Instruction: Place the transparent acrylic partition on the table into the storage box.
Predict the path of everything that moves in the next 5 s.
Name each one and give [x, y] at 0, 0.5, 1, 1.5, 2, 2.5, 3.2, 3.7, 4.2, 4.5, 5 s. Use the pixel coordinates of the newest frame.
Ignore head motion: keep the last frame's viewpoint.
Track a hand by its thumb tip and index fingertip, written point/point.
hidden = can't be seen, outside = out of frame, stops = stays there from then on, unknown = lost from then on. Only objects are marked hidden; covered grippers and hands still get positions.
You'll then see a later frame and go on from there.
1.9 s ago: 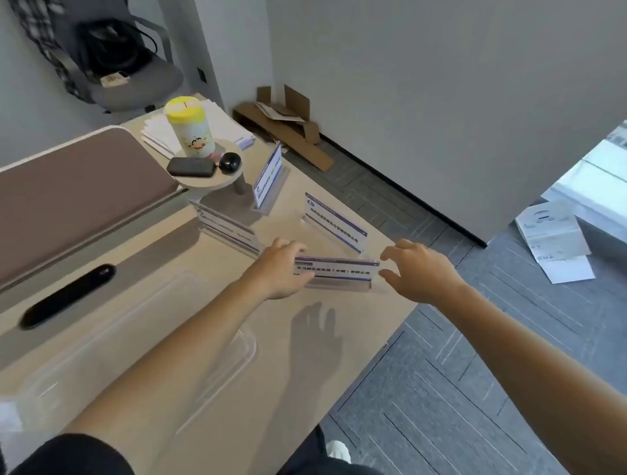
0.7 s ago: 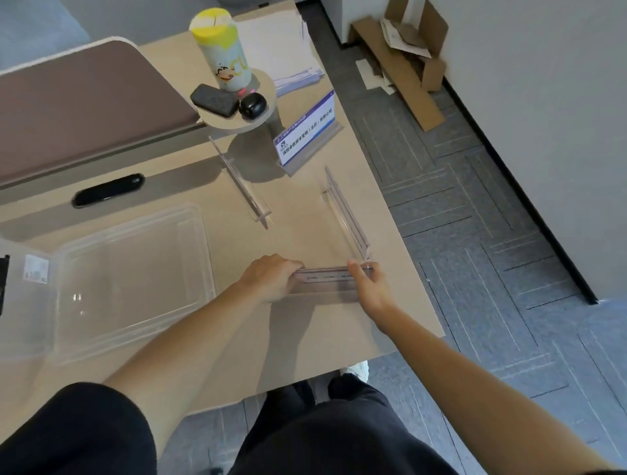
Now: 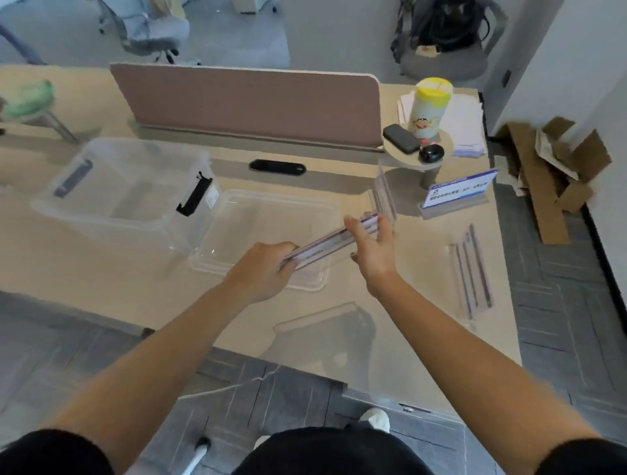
acrylic name sign holder: [331, 242] [160, 228] [89, 166] [102, 159] [114, 184] [129, 199] [111, 194] [101, 195] [100, 195] [104, 186] [104, 186]
left hand: [294, 259]/[294, 263] [126, 289]/[131, 264] [70, 223]/[69, 181] [48, 198]/[53, 176] [70, 186]/[79, 172] [69, 183]/[77, 171] [60, 183]/[70, 169] [56, 185]/[63, 166] [59, 184]/[68, 171] [56, 171]/[71, 164] [106, 196]/[121, 197]
right hand: [345, 214]/[362, 210] [169, 178]/[188, 179] [85, 135]/[104, 121] [82, 131]/[107, 122] [105, 163]/[124, 157] [118, 178]/[144, 172] [91, 199]/[126, 181] [84, 201]/[115, 181] [86, 198]/[118, 183] [111, 184]/[130, 178] [135, 213]/[161, 210]

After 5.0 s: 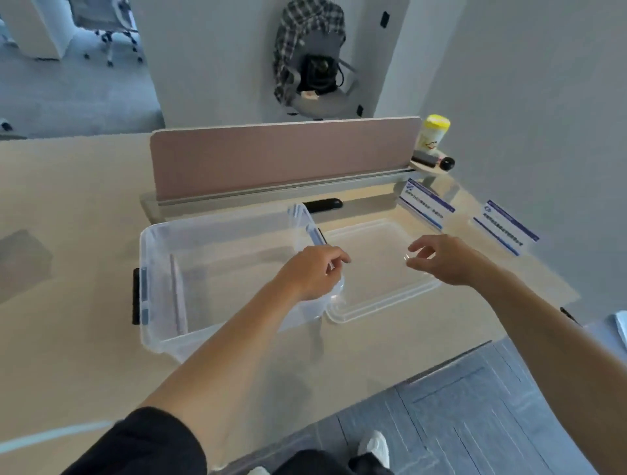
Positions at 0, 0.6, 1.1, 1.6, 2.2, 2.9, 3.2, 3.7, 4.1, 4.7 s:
acrylic name sign holder: [506, 227] [506, 227] [506, 227] [506, 227] [506, 227] [513, 228] [525, 219] [558, 249] [573, 262] [535, 278]
left hand: [337, 265]/[348, 261] [528, 269]/[518, 267] [523, 241]/[518, 242] [495, 234]/[488, 236] [547, 235]/[510, 227] [533, 239]/[520, 238] [550, 231]/[534, 230] [575, 256]/[551, 247] [582, 275]/[566, 285] [565, 292]/[551, 295]
right hand: [406, 262]/[409, 253] [603, 300]/[599, 291] [620, 268]/[614, 263] [574, 229]/[568, 230] [519, 203]/[504, 194] [517, 213]/[495, 206] [529, 205]/[515, 200] [564, 227]/[552, 232] [601, 249]/[588, 252] [544, 254]/[530, 254]

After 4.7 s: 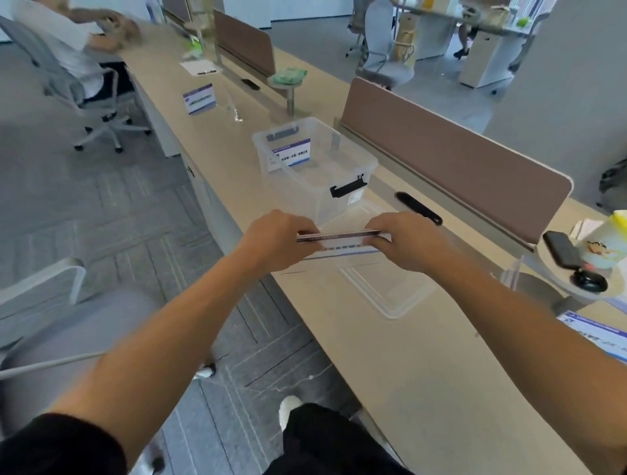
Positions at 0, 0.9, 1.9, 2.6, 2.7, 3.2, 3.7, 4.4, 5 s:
acrylic name sign holder: [341, 244] [290, 125] [310, 128] [300, 146] [297, 151] [300, 156] [295, 141] stops
left hand: [321, 243]/[316, 239] [277, 126]/[277, 128] [284, 125]/[291, 127] [292, 136]/[298, 127] [291, 133]/[297, 128] [292, 134]/[296, 127] [285, 140]/[296, 127] stops
right hand: [365, 236]/[367, 238] [303, 113]/[329, 121] [315, 119]/[336, 118] [305, 142]/[324, 143] [302, 147]/[320, 147] [304, 150]/[324, 153] [285, 149]/[311, 143] stops

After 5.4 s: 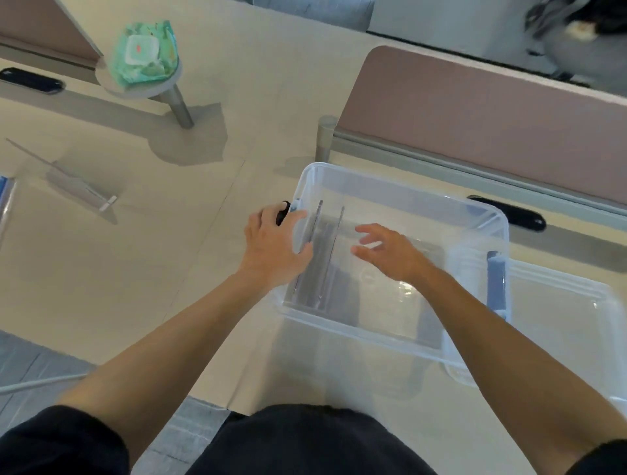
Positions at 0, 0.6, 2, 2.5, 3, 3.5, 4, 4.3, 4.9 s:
left hand: [307, 243]/[303, 214] [471, 311]/[477, 306] outside outside outside outside outside outside outside
right hand: [349, 247]/[354, 226] [599, 421]/[604, 420] outside outside outside outside outside outside outside

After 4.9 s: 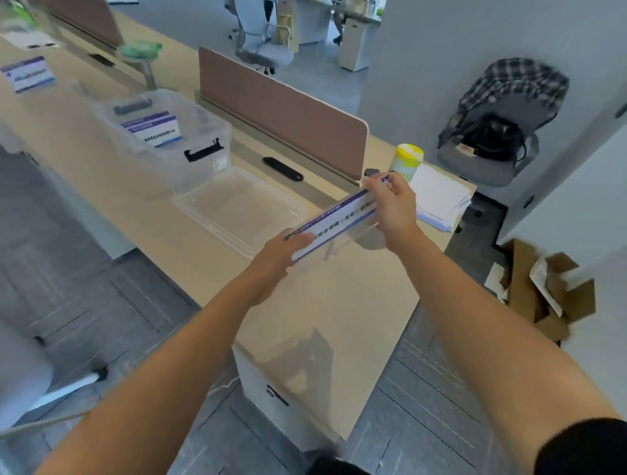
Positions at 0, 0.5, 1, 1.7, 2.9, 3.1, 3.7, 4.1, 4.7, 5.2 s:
acrylic name sign holder: [336, 219] [274, 177] [215, 133] [124, 78] [129, 61] [130, 66] [163, 91] [172, 124] [176, 144] [173, 140]
left hand: [316, 235]/[317, 234] [247, 194]/[247, 177] [189, 145]/[184, 127] [97, 86]/[94, 68] [105, 84]/[115, 53] [107, 84]/[120, 61] [135, 109]/[151, 86] [132, 99]/[150, 94] [144, 111]/[153, 101] [142, 111]/[152, 102]
right hand: [368, 180]/[372, 185] [303, 134]/[305, 134] [229, 102]/[242, 85] [116, 35]/[135, 33] [123, 28]/[145, 18] [123, 31]/[147, 20] [161, 79]/[164, 72] [165, 112]/[176, 107] [161, 136]/[178, 130] [149, 135]/[180, 126]

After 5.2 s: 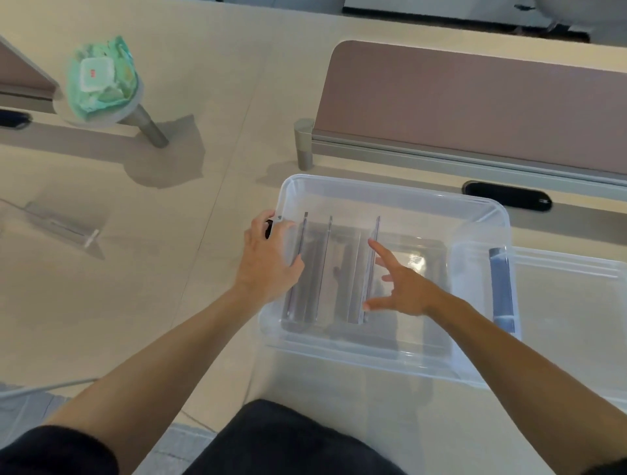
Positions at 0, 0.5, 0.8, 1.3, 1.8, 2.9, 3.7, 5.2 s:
acrylic name sign holder: [368, 270] [352, 273] [348, 273] [345, 271] [344, 266] stops
left hand: [297, 257]/[292, 224] [294, 256]/[289, 220] [293, 256]/[290, 219] [293, 256]/[291, 222] [325, 251]/[320, 228] outside outside outside
right hand: [360, 305]/[367, 240] [339, 311]/[346, 243] [332, 309]/[341, 242] [330, 308]/[341, 241] [415, 287]/[423, 268] outside outside outside

